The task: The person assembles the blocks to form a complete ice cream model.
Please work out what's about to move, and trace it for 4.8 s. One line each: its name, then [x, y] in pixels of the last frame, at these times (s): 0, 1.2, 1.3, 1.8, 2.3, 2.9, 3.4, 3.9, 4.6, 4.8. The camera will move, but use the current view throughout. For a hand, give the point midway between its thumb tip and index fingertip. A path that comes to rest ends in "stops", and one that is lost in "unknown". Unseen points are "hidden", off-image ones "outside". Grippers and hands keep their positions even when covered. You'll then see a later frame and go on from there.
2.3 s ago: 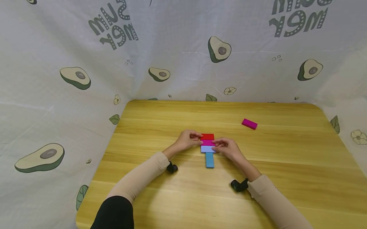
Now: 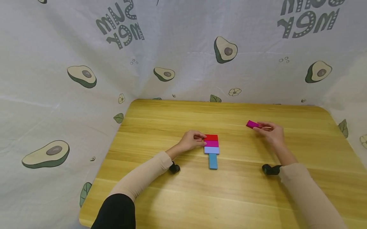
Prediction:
magenta rectangular block: [254, 125] [254, 126] [254, 126] [252, 126] [249, 126] [246, 126] [243, 126] [239, 127] [233, 127] [232, 127]
right hand: [264, 125] [265, 127] [265, 127] [265, 127] [262, 127] [258, 127] [255, 128] [251, 128] [245, 128] [244, 129]

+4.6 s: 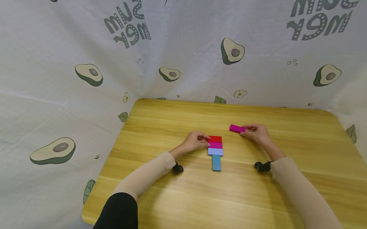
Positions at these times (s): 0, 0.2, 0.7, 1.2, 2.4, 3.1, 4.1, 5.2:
magenta rectangular block: [237, 129] [236, 129] [231, 130] [226, 131] [221, 133] [219, 133] [216, 133] [215, 133]
right hand: [250, 131] [248, 131] [243, 132] [238, 132] [233, 133] [231, 133] [229, 133] [227, 133]

